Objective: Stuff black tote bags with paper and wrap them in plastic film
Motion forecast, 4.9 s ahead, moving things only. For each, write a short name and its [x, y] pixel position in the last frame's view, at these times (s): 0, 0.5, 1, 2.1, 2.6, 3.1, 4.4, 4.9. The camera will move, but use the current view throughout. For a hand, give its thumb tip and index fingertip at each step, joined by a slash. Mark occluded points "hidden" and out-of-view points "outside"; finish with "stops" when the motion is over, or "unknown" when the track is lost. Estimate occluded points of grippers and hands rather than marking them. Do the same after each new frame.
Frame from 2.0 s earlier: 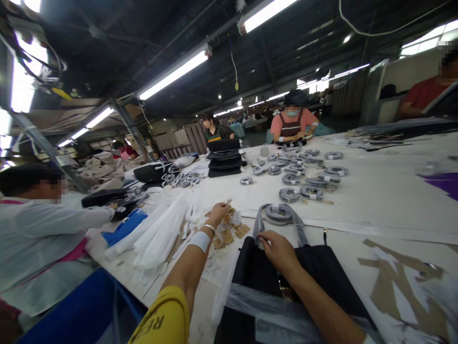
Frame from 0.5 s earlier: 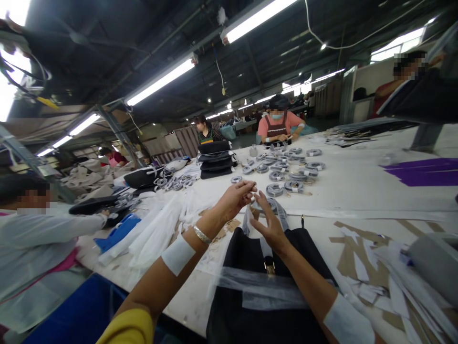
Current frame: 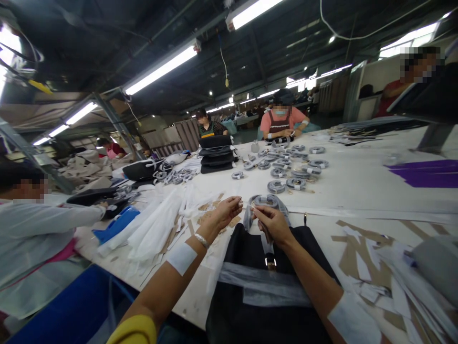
brown paper hang tag: hidden hidden hidden hidden hidden [241, 216] [219, 241] [224, 233]
right hand: [255, 208]/[251, 211] [259, 221]/[257, 227] [254, 222]/[252, 228] [255, 218]/[252, 212] [253, 217]/[251, 215] [246, 222]/[245, 213] [254, 217]/[250, 216] unknown

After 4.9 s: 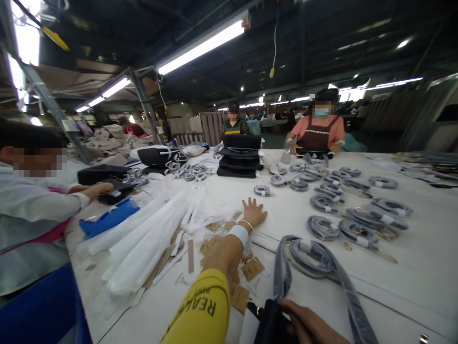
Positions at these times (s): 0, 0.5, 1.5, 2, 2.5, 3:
left hand: [268, 213]/[265, 204] [219, 228]/[219, 223] [192, 240]/[191, 231] [241, 213]/[237, 206] [221, 231]/[219, 229] [207, 264]/[213, 250]

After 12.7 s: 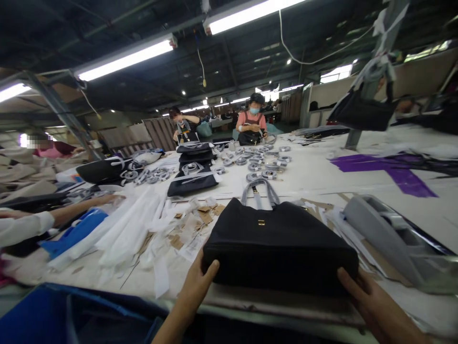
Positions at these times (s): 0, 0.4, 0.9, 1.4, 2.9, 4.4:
black tote bag with gold clasp: [276, 244] [269, 204] [243, 162] [263, 242] [276, 251] [272, 256]
left hand: [219, 253]/[216, 239] [240, 230]/[236, 220] [254, 214]/[257, 211] [204, 250]/[195, 228] [229, 234]/[219, 224] [224, 242]/[223, 251]
right hand: [336, 264]/[328, 252] [269, 214]/[265, 207] [243, 180]/[243, 174] [281, 242]/[267, 225] [294, 224]/[293, 212] [310, 232]/[315, 230]

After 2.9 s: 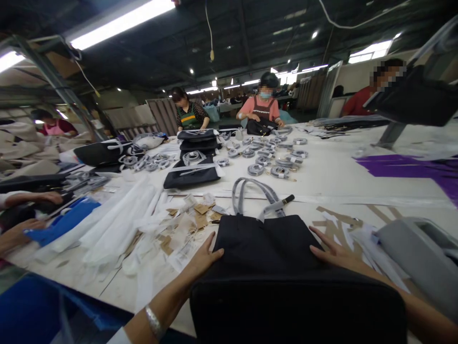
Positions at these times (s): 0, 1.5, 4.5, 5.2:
black tote bag with gold clasp: [283, 277] [280, 288] [289, 304] [289, 304]
white foam wrapping strip: hidden hidden [179, 145] [260, 245]
left hand: [226, 248]/[216, 230] [219, 261]/[217, 270] [259, 311]/[260, 272] [256, 291]/[252, 259]
right hand: [310, 246]/[308, 226] [334, 264]/[337, 257] [169, 152]/[184, 155] [268, 220]/[263, 220]

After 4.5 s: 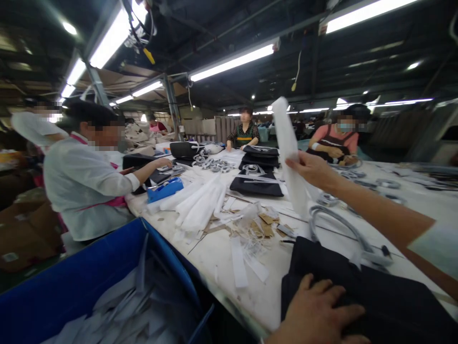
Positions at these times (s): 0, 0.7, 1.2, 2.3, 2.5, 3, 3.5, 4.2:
black tote bag with gold clasp: [365, 301] [365, 301] [365, 301] outside outside outside outside outside
white foam wrapping strip: [290, 158] [351, 281] [346, 285] hidden hidden hidden hidden hidden
left hand: outside/[364, 308] [359, 327]/[348, 290] [350, 314]/[337, 277] [309, 292]/[288, 257] [306, 290]/[287, 259] [302, 287]/[291, 270] unknown
right hand: [282, 161]/[287, 166] [367, 256]/[355, 254] [396, 322]/[379, 303] outside outside outside outside outside

